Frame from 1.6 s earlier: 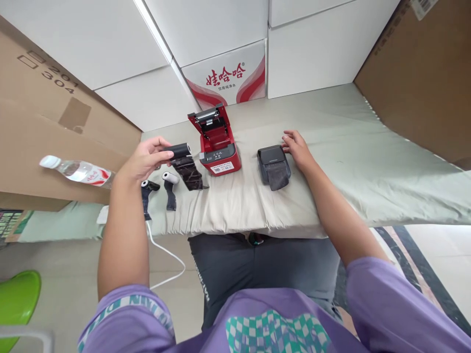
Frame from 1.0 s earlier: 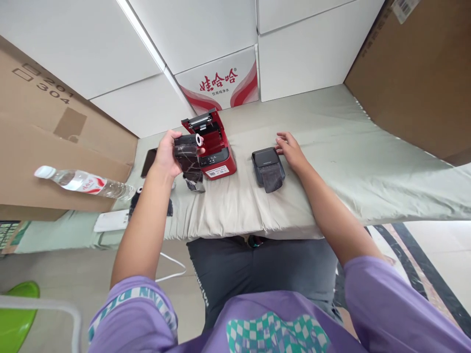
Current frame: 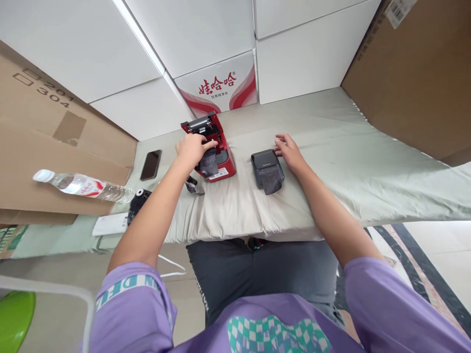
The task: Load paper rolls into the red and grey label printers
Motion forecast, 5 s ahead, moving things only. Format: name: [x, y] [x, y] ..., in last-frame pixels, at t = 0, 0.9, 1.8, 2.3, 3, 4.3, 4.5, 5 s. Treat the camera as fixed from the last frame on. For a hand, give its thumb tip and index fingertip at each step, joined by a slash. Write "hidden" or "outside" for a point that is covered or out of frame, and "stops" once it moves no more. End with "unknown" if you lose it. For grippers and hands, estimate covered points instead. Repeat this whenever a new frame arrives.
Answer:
left hand: [218, 142]/[208, 146] [222, 145]/[209, 149] [206, 125]/[204, 135] unknown

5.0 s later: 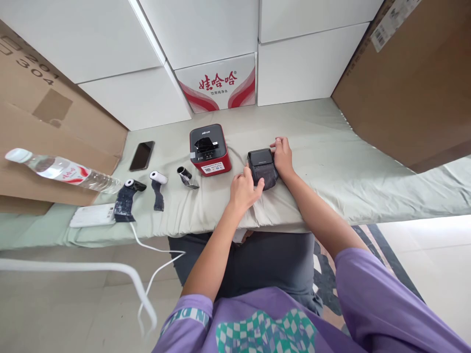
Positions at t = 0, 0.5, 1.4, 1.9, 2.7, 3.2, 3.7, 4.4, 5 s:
black paper roll with scuffed tail: [132, 187] [132, 187] [132, 187] [132, 187] [132, 187] [112, 181] [208, 152] [262, 151] [262, 159]
white paper roll with black tail: hidden hidden [261, 164] [261, 157] [158, 183] [165, 175] stops
left hand: [261, 179]/[251, 168] [249, 173]/[246, 175] [243, 175]/[239, 175] [247, 176]/[245, 176] [252, 172]/[247, 176] [253, 173]/[249, 177] [250, 177]/[248, 178] stops
right hand: [276, 135]/[273, 140] [280, 133]/[274, 143] [267, 155]/[262, 155] [268, 156]/[266, 152] [158, 173]/[159, 169] [119, 186]/[107, 184] [207, 152]/[210, 134] [262, 153]/[258, 143] [262, 156]/[256, 151]

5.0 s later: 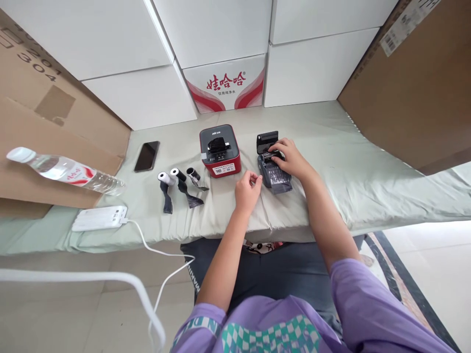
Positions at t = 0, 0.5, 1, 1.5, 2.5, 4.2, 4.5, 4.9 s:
grey label printer: [272, 162] [272, 162] [275, 167] [274, 170] stops
left hand: [260, 177]/[257, 181] [260, 177]/[257, 181] [260, 177]/[256, 181] [260, 177]/[256, 182] [259, 176]/[257, 176] [204, 154]/[199, 148] [214, 148]/[221, 145] [206, 141]/[210, 133]
right hand: [273, 158]/[267, 153] [275, 154]/[272, 149] [281, 143]/[278, 133] [276, 162]/[269, 150] [279, 167]/[273, 146] [283, 154]/[281, 145] stops

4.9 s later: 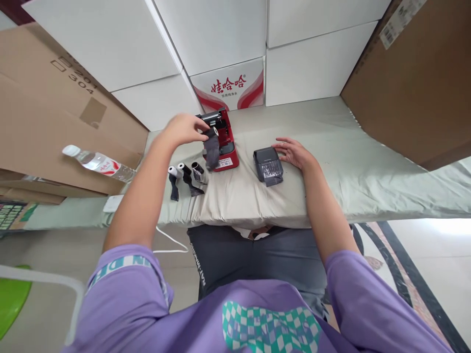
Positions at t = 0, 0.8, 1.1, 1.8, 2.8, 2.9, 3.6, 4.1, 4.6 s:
black paper roll with dark tail: [211, 138] [158, 185] [158, 180] stops
white paper roll with black tail: [184, 171] [184, 171] [184, 171] [180, 144] [218, 140] [219, 141] [220, 146] hidden hidden
left hand: [205, 138]/[210, 131] [169, 182]/[160, 179] [176, 165]/[172, 160] [180, 146]/[183, 138] [218, 141]/[220, 135] [218, 143]/[221, 138] [215, 115]/[214, 107] [222, 131]/[215, 145] [225, 130]/[219, 142]

